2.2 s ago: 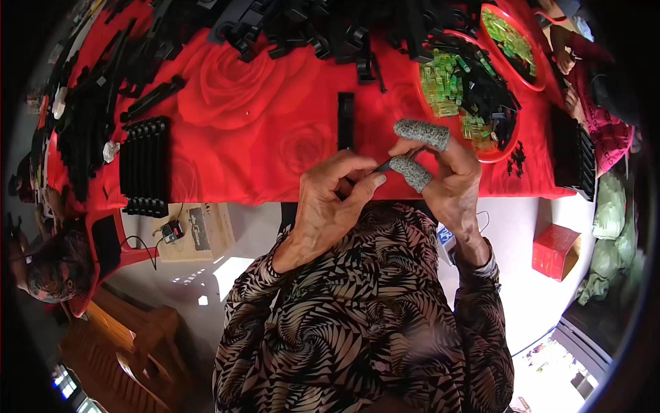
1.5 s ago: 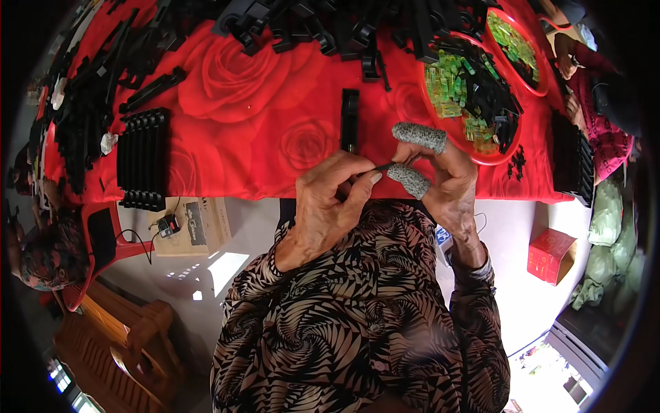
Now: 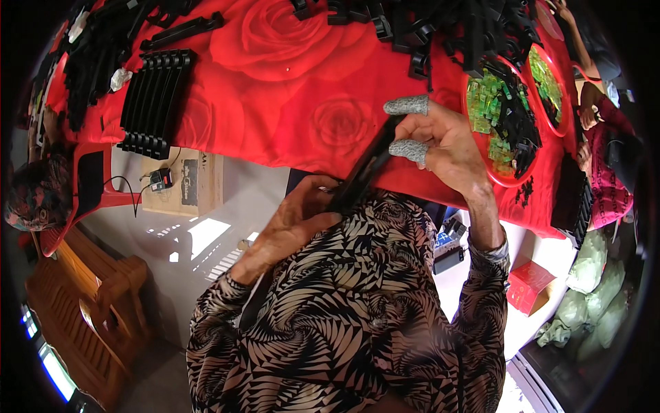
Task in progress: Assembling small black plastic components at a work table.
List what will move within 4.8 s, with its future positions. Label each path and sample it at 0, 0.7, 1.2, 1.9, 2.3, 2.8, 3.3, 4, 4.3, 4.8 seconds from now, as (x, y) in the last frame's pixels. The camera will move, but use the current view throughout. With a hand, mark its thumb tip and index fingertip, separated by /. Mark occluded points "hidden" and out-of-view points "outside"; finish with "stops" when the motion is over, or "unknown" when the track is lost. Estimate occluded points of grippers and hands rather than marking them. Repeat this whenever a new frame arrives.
long black plastic frame: (367, 165) (361, 174) (359, 179) (362, 177) (362, 177) (362, 177) (360, 176) (357, 172) (355, 173) (374, 179)
left hand: (338, 218)/(337, 188) (327, 212)/(346, 195) (338, 210)/(347, 192) (336, 212)/(350, 193) (336, 212)/(351, 194) (337, 211)/(348, 195) (353, 194)/(346, 192) (347, 190)/(343, 190) (343, 189)/(341, 190) (355, 197)/(356, 202)
right hand: (401, 150)/(388, 112) (378, 180)/(377, 147) (378, 182)/(375, 147) (377, 187)/(371, 151) (370, 186)/(370, 149) (376, 186)/(368, 150) (376, 188)/(366, 155) (364, 200)/(361, 162) (360, 201)/(359, 161) (437, 152)/(440, 125)

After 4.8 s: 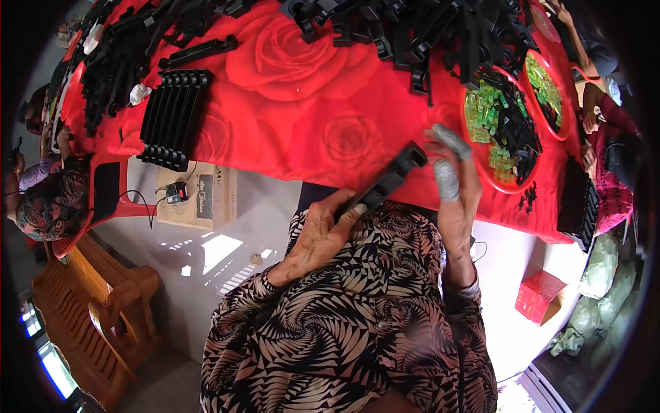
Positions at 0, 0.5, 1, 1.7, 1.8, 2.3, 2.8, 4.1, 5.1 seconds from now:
long black plastic frame: (379, 190) (408, 193) (408, 187) (400, 183) (401, 184) (401, 187) (402, 187) (401, 178) (401, 197)
left hand: (362, 208)/(363, 212) (393, 202)/(392, 199) (395, 192)/(386, 195) (398, 184)/(394, 195) (396, 185)/(394, 197) (398, 186)/(394, 191) (403, 186)/(394, 193) (391, 191)/(394, 183) (389, 202)/(393, 187)
right hand: (434, 161)/(437, 136) (446, 126)/(428, 118) (434, 124)/(424, 107) (417, 131)/(414, 117) (416, 137)/(413, 121) (419, 138)/(413, 126) (422, 138)/(416, 127) (416, 119)/(407, 112) (428, 151)/(424, 135)

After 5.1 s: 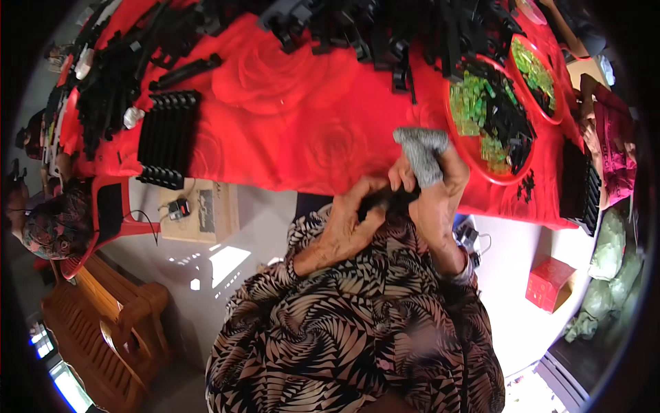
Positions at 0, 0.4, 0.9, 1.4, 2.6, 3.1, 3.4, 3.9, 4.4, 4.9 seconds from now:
long black plastic frame: (389, 199) (388, 205) (383, 223) (392, 224) (371, 201) (375, 205) (375, 196) (353, 168) (335, 193) (348, 203)
left hand: (380, 205)/(383, 189) (372, 218)/(375, 196) (375, 235)/(376, 210) (377, 236)/(380, 206) (357, 216)/(360, 194) (361, 216)/(367, 187) (355, 205)/(351, 170) (317, 161)/(316, 124) (336, 185)/(334, 152) (359, 174)/(364, 155)
right hand: (409, 151)/(403, 135) (401, 206)/(404, 177) (412, 234)/(403, 219) (409, 235)/(400, 218) (401, 204)/(401, 197) (406, 209)/(396, 196) (418, 205)/(405, 188) (401, 191)/(392, 169) (355, 207)/(351, 192) (352, 196)/(336, 204)

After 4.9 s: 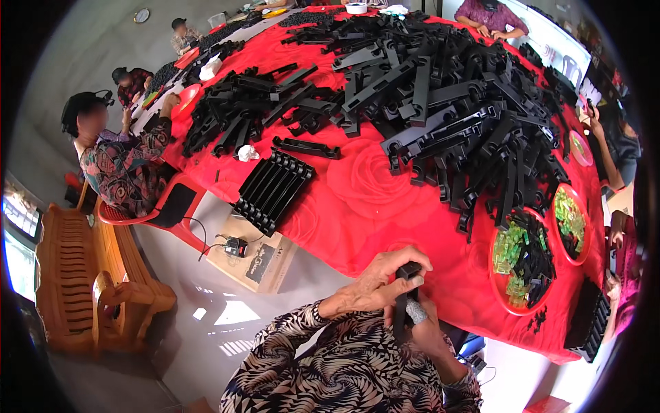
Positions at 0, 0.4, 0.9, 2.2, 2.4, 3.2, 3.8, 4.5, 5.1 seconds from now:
long black plastic frame: (404, 298) (408, 296) (412, 295) (397, 277) (397, 279) (396, 277) (394, 277) (397, 278) (408, 292)
left hand: (422, 280)/(429, 269) (432, 293)/(433, 273) (434, 288)/(430, 277) (387, 224)/(407, 246) (389, 228)/(407, 249) (386, 223)/(405, 245) (382, 220)/(399, 241) (387, 226)/(406, 248) (409, 264)/(419, 269)
right hand: (407, 295)/(391, 299) (410, 294)/(398, 297) (410, 301)/(397, 299) (400, 299)/(404, 285) (400, 299)/(401, 286) (402, 305)/(405, 286) (398, 312)/(407, 280) (399, 298)/(396, 291) (401, 306)/(402, 294)

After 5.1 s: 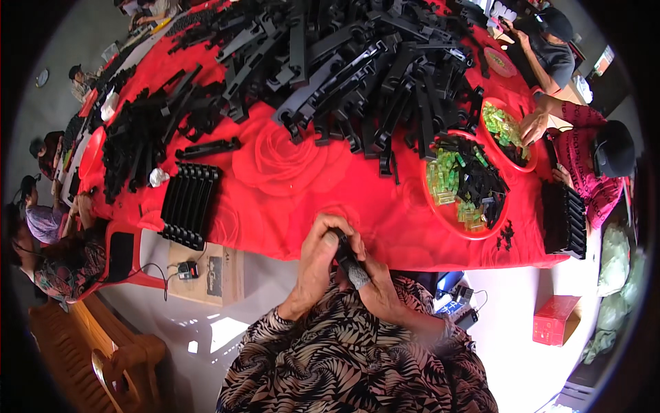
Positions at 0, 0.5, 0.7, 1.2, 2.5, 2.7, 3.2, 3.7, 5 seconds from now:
long black plastic frame: (348, 258) (351, 261) (350, 261) (350, 264) (361, 264) (363, 266) (275, 218) (217, 206) (217, 200)
left hand: (331, 231)/(346, 232) (352, 246)/(359, 238) (351, 242)/(356, 236) (348, 238)/(354, 237) (340, 281)/(340, 257) (343, 281)/(348, 259) (269, 238)/(259, 226) (221, 218)/(209, 212) (219, 219)/(207, 210)
right hand: (350, 272)/(346, 260) (357, 275)/(345, 263) (353, 274)/(341, 272) (351, 266)/(341, 267) (393, 269)/(377, 248) (392, 270)/(375, 251) (396, 232)/(406, 210) (405, 227)/(408, 213) (400, 228)/(401, 217)

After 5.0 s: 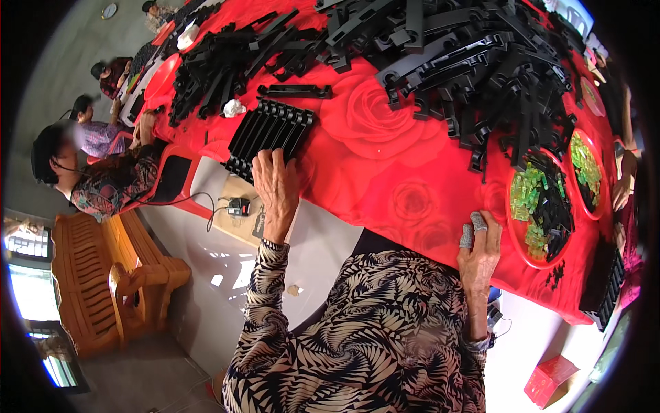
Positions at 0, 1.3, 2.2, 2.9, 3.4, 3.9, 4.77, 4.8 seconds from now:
long black plastic frame: hidden hidden (396, 108) (434, 205) (446, 226) (422, 240) (429, 235) (429, 236)
left hand: (291, 163)/(282, 151) (353, 30)/(350, 13) (367, 119)/(392, 111) (423, 214)/(432, 209) (438, 247)/(438, 227) (435, 277)/(439, 229) (415, 234)/(429, 232) (415, 232)/(429, 230)
right hand: (471, 228)/(476, 217) (465, 238)/(471, 224) (467, 234)/(473, 222) (473, 233)/(479, 223) (474, 255)/(483, 244) (459, 284)/(454, 249) (527, 219)/(537, 209) (535, 214)/(545, 206)

